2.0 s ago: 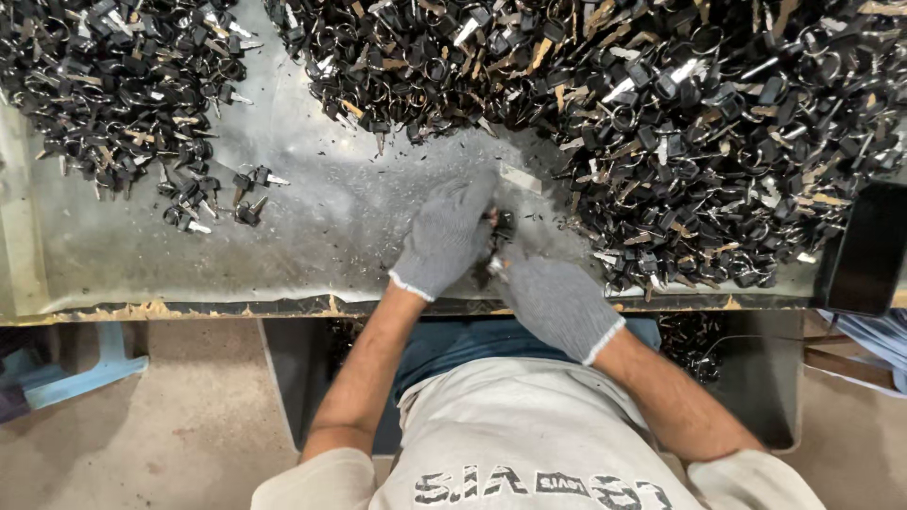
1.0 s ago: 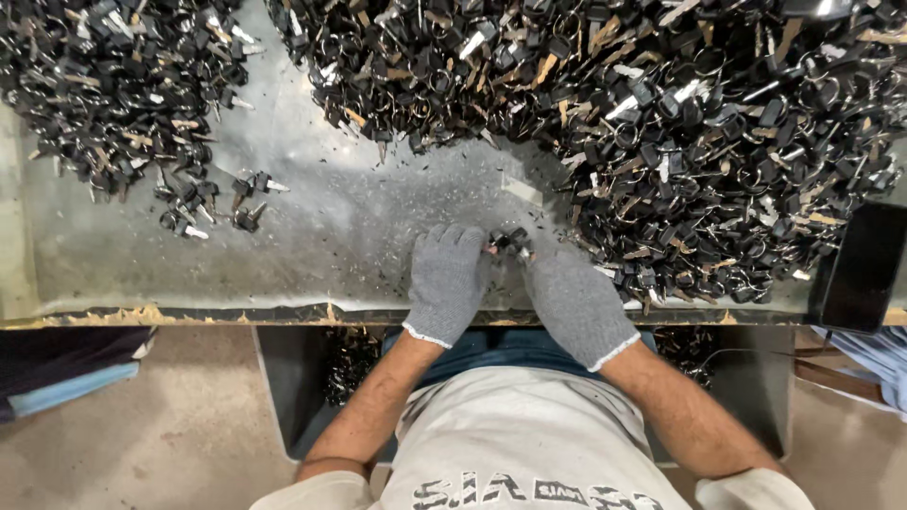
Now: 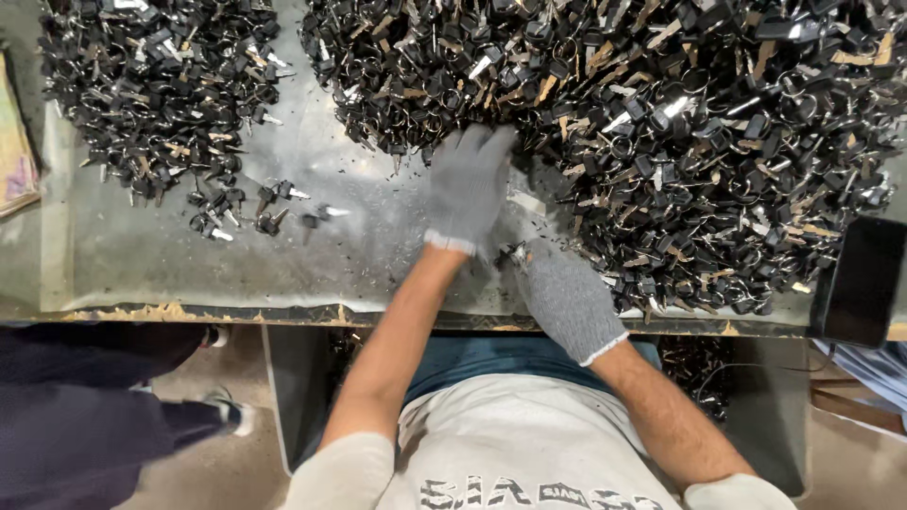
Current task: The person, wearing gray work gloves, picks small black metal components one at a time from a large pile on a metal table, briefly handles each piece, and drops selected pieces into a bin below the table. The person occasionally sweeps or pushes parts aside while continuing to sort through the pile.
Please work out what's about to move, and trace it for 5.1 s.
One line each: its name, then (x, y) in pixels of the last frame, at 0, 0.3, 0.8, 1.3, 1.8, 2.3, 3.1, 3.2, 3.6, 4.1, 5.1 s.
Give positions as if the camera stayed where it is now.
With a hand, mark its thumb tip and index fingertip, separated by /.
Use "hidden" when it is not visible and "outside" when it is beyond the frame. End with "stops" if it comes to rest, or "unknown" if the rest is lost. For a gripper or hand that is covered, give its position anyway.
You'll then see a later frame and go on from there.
left hand: (496, 156)/(503, 143) (540, 228)/(542, 208) (498, 250)/(499, 225) (498, 243)/(499, 224) (515, 234)/(496, 209) (497, 247)/(496, 211) (497, 243)/(493, 224) (495, 245)/(494, 223) (498, 249)/(497, 229) (496, 252)/(498, 235) (487, 254)/(487, 239)
right hand: (520, 275)/(535, 261) (542, 300)/(551, 278) (526, 267)/(539, 255) (528, 248)/(536, 244) (526, 290)/(538, 239) (522, 274)/(533, 261) (522, 263)/(526, 252) (524, 259)/(530, 250) (531, 258)/(534, 243) (528, 253)/(536, 244) (526, 279)/(534, 260)

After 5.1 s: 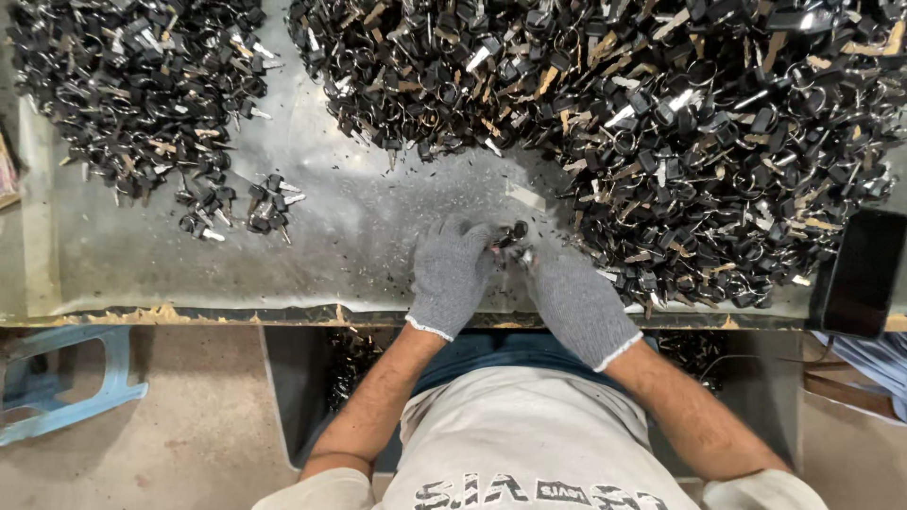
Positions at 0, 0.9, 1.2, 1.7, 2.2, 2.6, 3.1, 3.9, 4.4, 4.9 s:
black-headed keys on a ring: (510, 235) (509, 236) (506, 232) (507, 241) (506, 238) (513, 239) (510, 240) (278, 234) stops
black-headed keys on a ring: hidden hidden hidden hidden hidden hidden hidden (507, 201) (526, 253) (513, 240)
left hand: (488, 254)/(488, 239) (494, 255)/(499, 230) (490, 249)/(498, 222) (494, 256)/(498, 235) (497, 257)/(498, 231) (497, 254)/(493, 244) (501, 258)/(492, 257) (492, 224)/(494, 189) (537, 259)/(529, 235) (501, 257)/(504, 236)
right hand: (528, 278)/(536, 258) (521, 251)/(533, 245) (522, 258)/(535, 246) (530, 272)/(538, 258) (532, 267)/(546, 249) (542, 273)/(547, 263) (534, 258)/(537, 233) (538, 282)/(551, 252) (527, 317)/(531, 300) (527, 267)/(541, 245)

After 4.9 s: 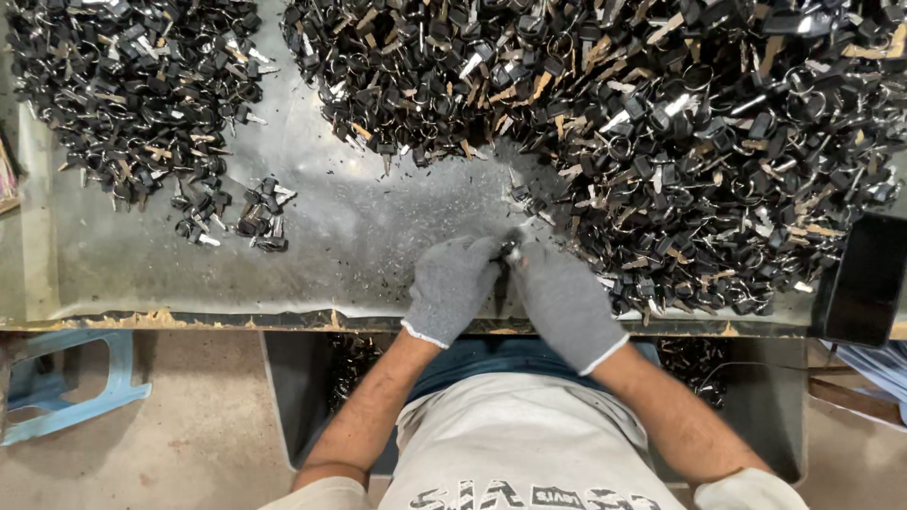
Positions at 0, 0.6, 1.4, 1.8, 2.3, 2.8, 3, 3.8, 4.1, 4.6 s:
small metal trimming blade: (514, 255) (521, 257) (509, 287) (503, 303) (526, 269) hidden hidden hidden (501, 257) (505, 265)
left hand: (494, 265)/(496, 244) (488, 276)/(485, 237) (488, 283)/(482, 272) (477, 266)/(497, 247) (490, 265)/(483, 244) (479, 261)/(479, 245) (480, 259)/(477, 248) (480, 266)/(481, 252) (483, 270)/(480, 254) (477, 274)/(482, 248)
right hand: (520, 275)/(534, 253) (521, 275)/(531, 256) (515, 288)/(522, 262) (507, 321)/(507, 305) (525, 284)/(528, 265) (512, 281)/(516, 257) (518, 274)/(519, 261) (509, 273)/(518, 264) (512, 272)/(515, 233) (516, 277)/(518, 255)

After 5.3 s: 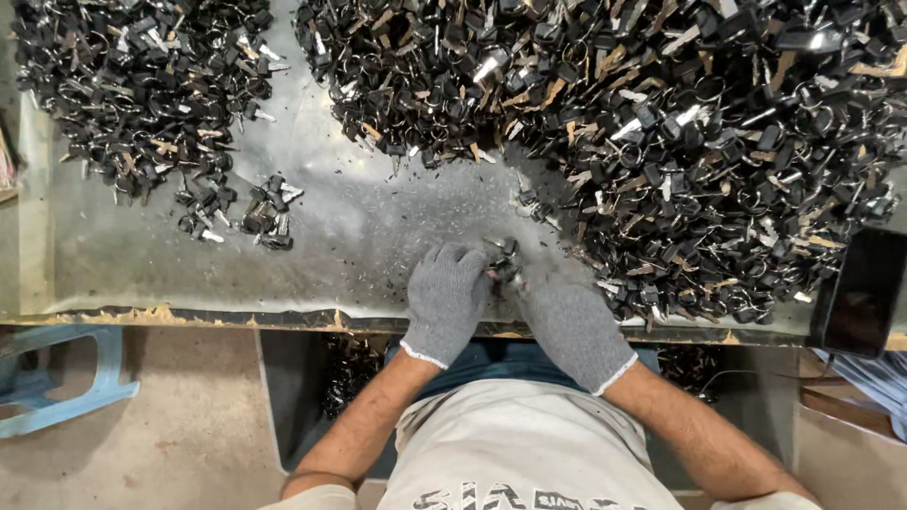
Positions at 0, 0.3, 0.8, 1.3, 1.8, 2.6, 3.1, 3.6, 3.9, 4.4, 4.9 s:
small metal trimming blade: (517, 280) (506, 276) (507, 274) (518, 271) (514, 270) (529, 274) (531, 279) (526, 260) (529, 257) stops
black-headed keys on a ring: (503, 261) (501, 249) (503, 252) (506, 256) (433, 245) hidden hidden hidden hidden hidden hidden
black-headed keys on a ring: (533, 203) (533, 203) (533, 203) (533, 203) (533, 203) (533, 203) (523, 214) (516, 236) (517, 236) (515, 241) (521, 248)
left hand: (484, 276)/(481, 257) (485, 285)/(494, 261) (488, 281)/(499, 259) (493, 285)/(496, 264) (429, 258)/(427, 238) (476, 207)/(485, 192) (506, 242)/(513, 208) (502, 264)/(505, 241) stops
right hand: (518, 289)/(533, 260) (528, 288)/(530, 273) (511, 297)/(527, 276) (521, 291)/(531, 287) (513, 284)/(526, 276) (528, 290)/(544, 260) (531, 296)/(544, 250) (525, 279)/(539, 262) (536, 266)/(543, 253) (534, 275)/(541, 267) (536, 270)/(548, 263)

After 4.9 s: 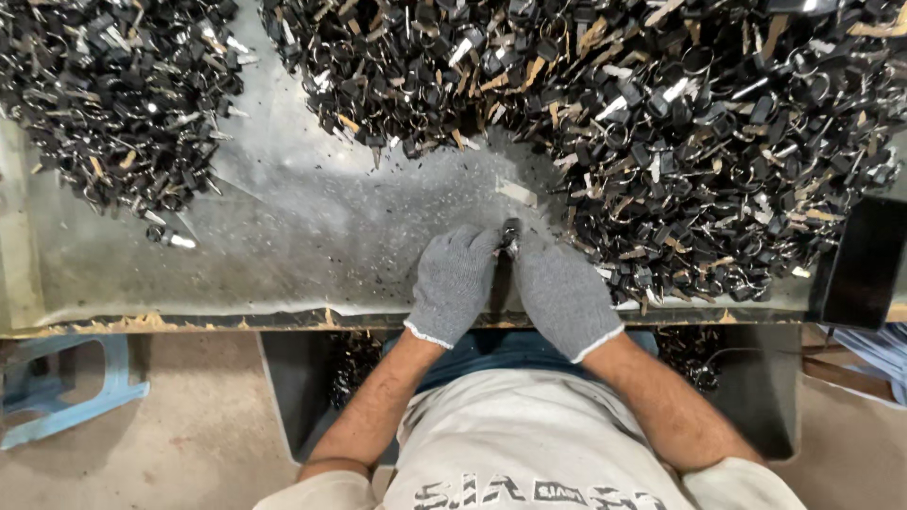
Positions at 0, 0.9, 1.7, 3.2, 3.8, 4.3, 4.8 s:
small metal trimming blade: (522, 245) (523, 255) (515, 248) (535, 264) (531, 253) (523, 247) (515, 242)
black-headed keys on a ring: (510, 235) (501, 252) (503, 238) (516, 231) (516, 231) (519, 225) (509, 236)
left hand: (491, 257)/(493, 233) (486, 254)/(484, 243) (486, 259)/(489, 240) (484, 246)/(487, 206) (497, 252)/(490, 216) (495, 252)/(499, 231) (494, 254)/(497, 237)
right hand: (525, 258)/(537, 250) (526, 275)/(530, 240) (519, 261)/(532, 249) (539, 284)/(538, 240) (532, 267)/(544, 234) (529, 258)/(538, 243) (527, 260)/(536, 244)

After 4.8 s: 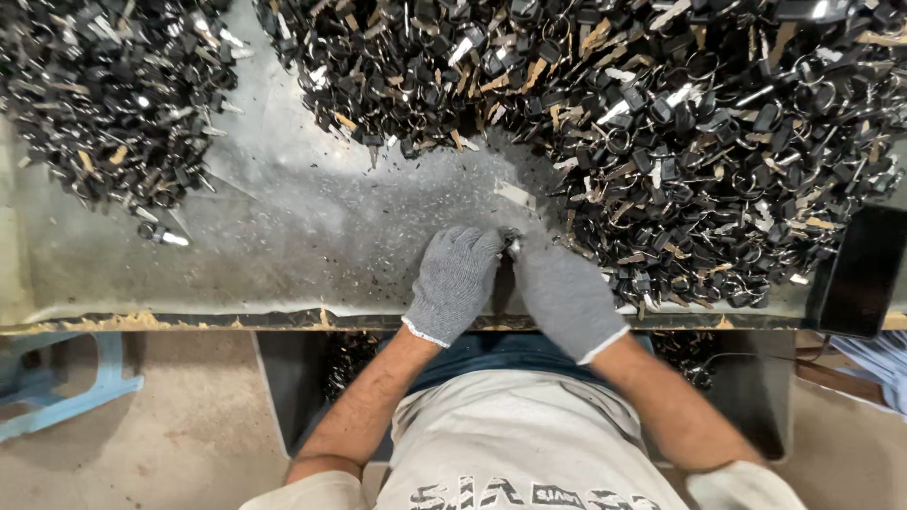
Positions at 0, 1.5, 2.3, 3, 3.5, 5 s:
small metal trimming blade: (513, 246) (511, 266) (615, 252) (657, 345) (582, 313) (533, 301)
black-headed keys on a ring: (507, 241) (505, 243) (149, 249) stops
left hand: (492, 259)/(495, 242) (491, 276)/(486, 267) (616, 501)/(642, 462) (595, 317)/(557, 232) (492, 244)/(428, 194) (459, 224)/(414, 156)
right hand: (525, 265)/(534, 249) (514, 278)/(527, 241) (620, 263)/(589, 279) (652, 359)/(622, 341) (561, 311)/(568, 314) (519, 301)/(529, 270)

